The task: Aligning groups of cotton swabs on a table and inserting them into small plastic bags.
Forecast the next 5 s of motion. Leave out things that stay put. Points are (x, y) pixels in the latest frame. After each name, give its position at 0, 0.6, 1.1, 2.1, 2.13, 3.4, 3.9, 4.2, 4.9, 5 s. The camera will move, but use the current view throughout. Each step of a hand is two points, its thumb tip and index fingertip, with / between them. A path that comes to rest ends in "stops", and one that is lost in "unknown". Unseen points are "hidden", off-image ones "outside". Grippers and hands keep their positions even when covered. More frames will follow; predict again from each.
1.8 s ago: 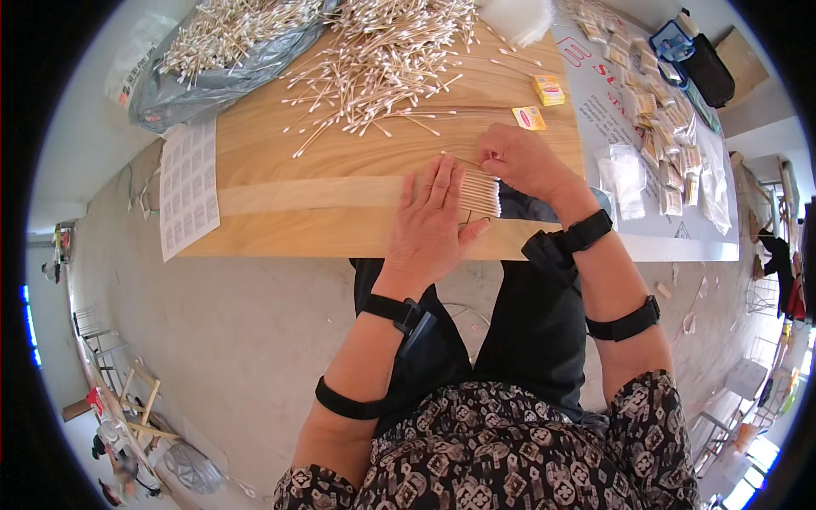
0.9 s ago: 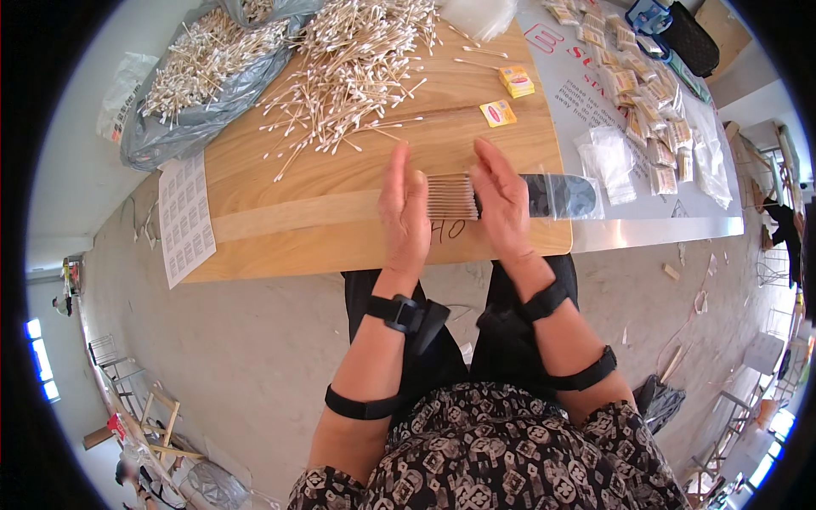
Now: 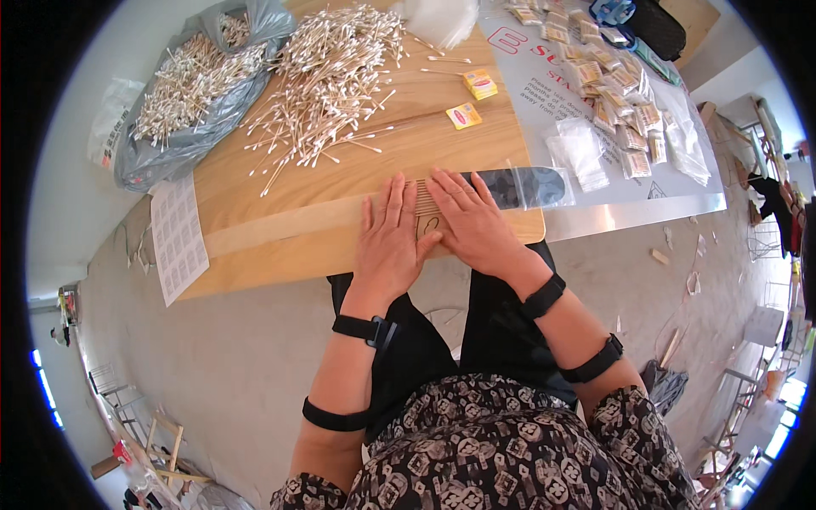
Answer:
row of cotton swabs: (427, 204) (468, 191) (488, 191) (505, 188) (507, 187) (519, 186) stops
black loading strip: (507, 189) (507, 189) (501, 190) (493, 194) stops
yellow paper label: (464, 116) (464, 116) (464, 116) (464, 116) (464, 116) (464, 116) (453, 115) (450, 119) (496, 180) (497, 183)
left hand: (435, 232)/(410, 184) (482, 227)/(458, 176) (494, 231)/(479, 178) (500, 218)/(462, 171) (503, 218)/(464, 171) (515, 225)/(479, 174) (449, 127)/(427, 109) (443, 131)/(427, 124) (476, 172)/(473, 174) (475, 176)/(472, 178)
right hand: (438, 231)/(435, 182) (515, 195)/(525, 195) (519, 191)/(523, 189) (560, 176)/(547, 183) (556, 175)/(541, 181) (538, 171)/(532, 176) stops

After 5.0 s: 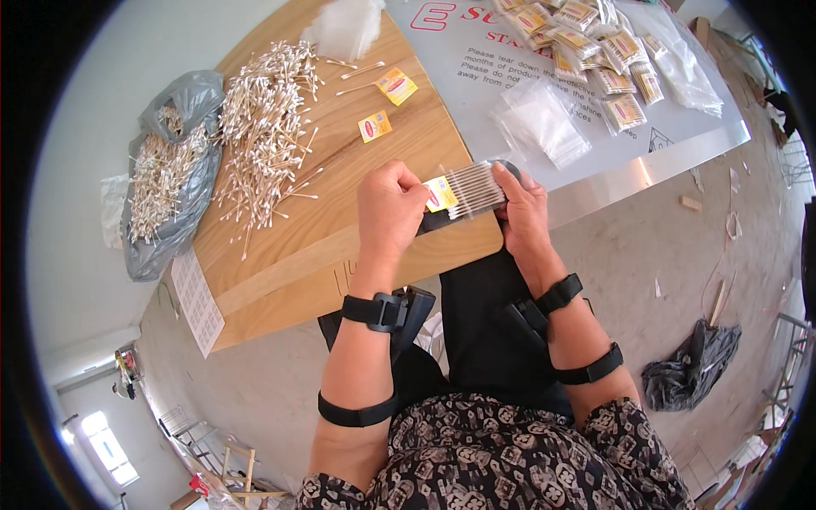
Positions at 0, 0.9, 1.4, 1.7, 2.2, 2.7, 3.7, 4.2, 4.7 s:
yellow paper label: (440, 194) (471, 193) (470, 193) (471, 192) (476, 190) (471, 191) (460, 194) stops
row of cotton swabs: hidden hidden hidden hidden hidden hidden (319, 179) (343, 259) (345, 258)
left hand: (423, 188)/(421, 192) (450, 191)/(444, 192) (433, 231)/(458, 202) (441, 232)/(464, 198) (438, 231)/(465, 204) (439, 230)/(451, 197) (331, 249)/(309, 220) (295, 216)/(282, 207) (304, 227)/(301, 222)
right hand: (497, 164)/(487, 170) (496, 167)/(487, 172) (495, 168)/(488, 172) (496, 167)/(489, 172) (496, 168)/(490, 172) (505, 164)/(498, 172) (326, 182)/(324, 171) (363, 251)/(361, 246) (366, 237)/(362, 224)

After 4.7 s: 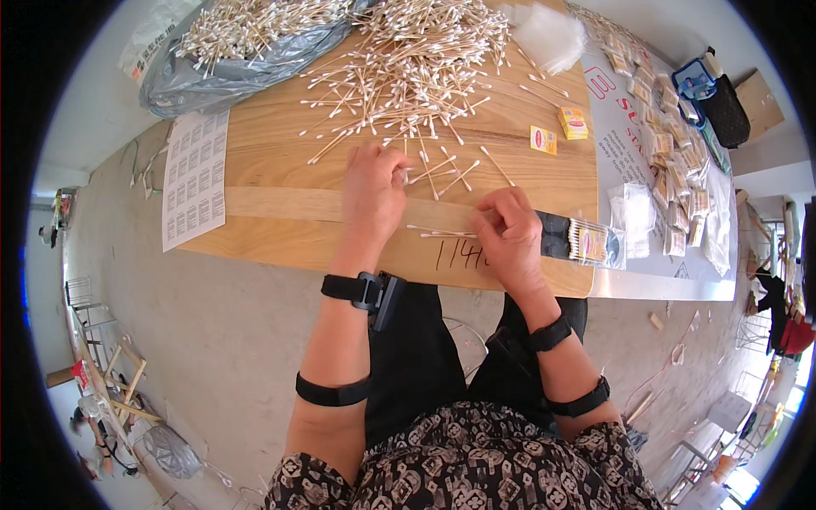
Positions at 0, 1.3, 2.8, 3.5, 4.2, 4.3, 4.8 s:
row of cotton swabs: (440, 232) (449, 222) (487, 236) (486, 238) (475, 240) stops
left hand: (402, 174)/(403, 167) (425, 239)/(434, 204) (439, 219)/(436, 185) (459, 251)/(456, 210) (424, 229)/(421, 201) (413, 225)/(411, 201) (421, 229)/(423, 204)
right hand: (476, 225)/(481, 212) (476, 213)/(476, 207) (510, 223)/(511, 203) (489, 245)/(491, 230) (452, 196)/(467, 182) (433, 185)/(448, 173) (481, 183)/(482, 185)

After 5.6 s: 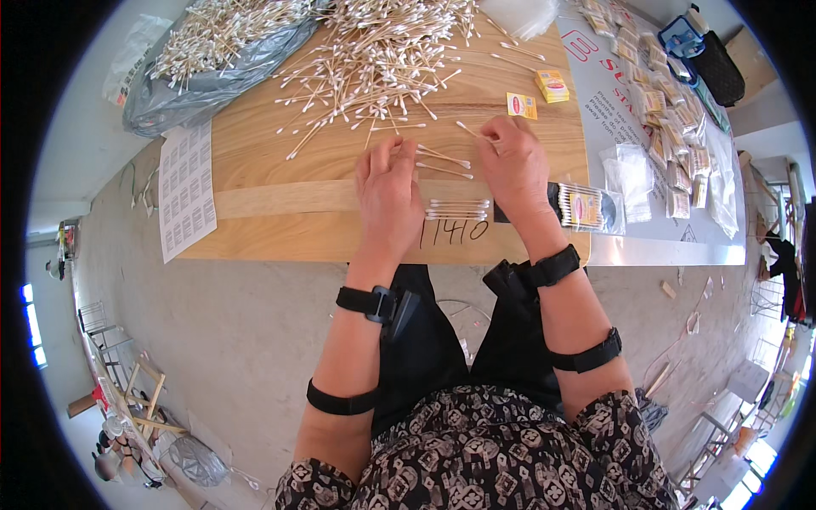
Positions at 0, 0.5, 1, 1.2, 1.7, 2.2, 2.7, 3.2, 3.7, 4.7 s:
row of cotton swabs: (458, 209) (458, 209) (458, 209) (460, 203) (459, 201) (460, 202) (455, 203) (457, 204) (464, 202) (484, 191)
left hand: (406, 175)/(414, 141) (413, 195)/(423, 168) (415, 195)/(421, 166) (425, 185)/(436, 153) (435, 209)/(444, 174) (442, 210)/(442, 174) (441, 208)/(437, 171) (439, 208)/(434, 173) (475, 226)/(457, 168) (477, 180)/(457, 141)
right hand: (479, 143)/(483, 143) (447, 132)/(450, 135) (488, 142)/(489, 144) (473, 163)/(478, 158) (418, 123)/(422, 117) (451, 122)/(454, 120) (452, 83)/(459, 83) (460, 136)/(468, 126) (489, 170)/(492, 164) (543, 154)/(516, 135)

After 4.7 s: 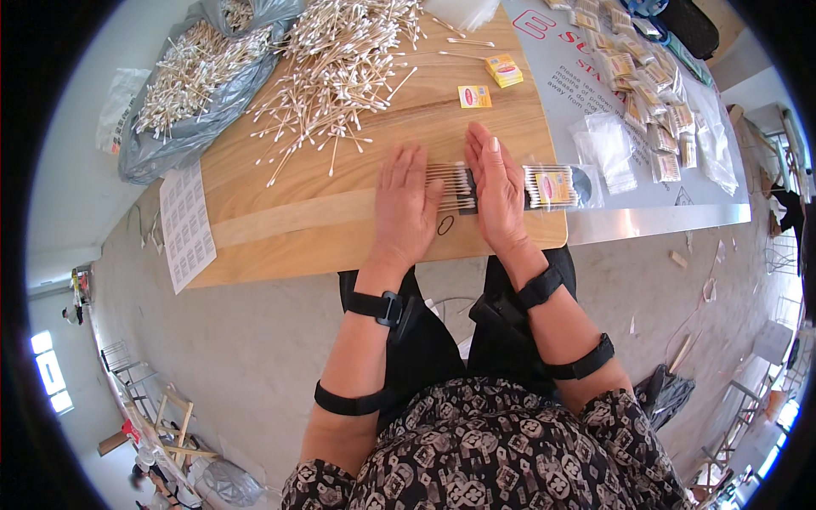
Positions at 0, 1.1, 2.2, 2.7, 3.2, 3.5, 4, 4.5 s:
row of cotton swabs: (449, 186) (448, 188) (451, 188) (475, 187) (500, 186) (514, 186) (528, 186) (548, 185)
left hand: (439, 178)/(417, 143) (449, 201)/(421, 152) (463, 232)/(435, 176) unknown
right hand: (498, 140)/(475, 126) (466, 190)/(466, 154) (506, 212)/(519, 155) (530, 218)/(552, 165) unknown

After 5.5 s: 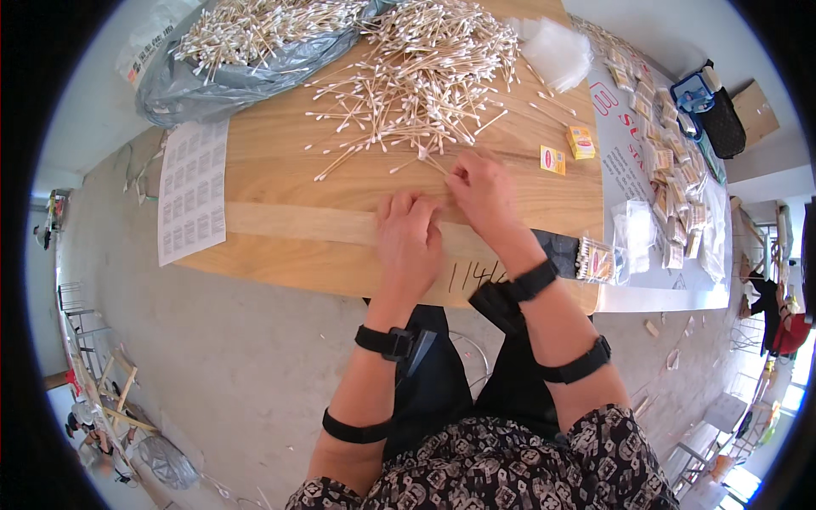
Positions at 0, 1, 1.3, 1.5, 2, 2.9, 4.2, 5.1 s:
small bunch of cotton swabs: (435, 164) (480, 231) (485, 229) (482, 231) (483, 230) (483, 240) stops
pair of cotton swabs: hidden hidden hidden hidden hidden (468, 192) (460, 197) (467, 211)
left hand: (427, 227)/(433, 199) (464, 272)/(465, 215) (467, 286)/(472, 228) (463, 238)/(447, 188) (463, 255)/(475, 210) (464, 258)/(477, 221) (437, 197)/(441, 194) (443, 204)/(454, 202)
right hand: (453, 178)/(456, 173) (505, 240)/(511, 237) (513, 233)/(513, 227) (520, 234)/(521, 207) (514, 218)/(514, 200) (505, 194)/(511, 192) (513, 196)/(517, 196) (515, 195)/(517, 194)

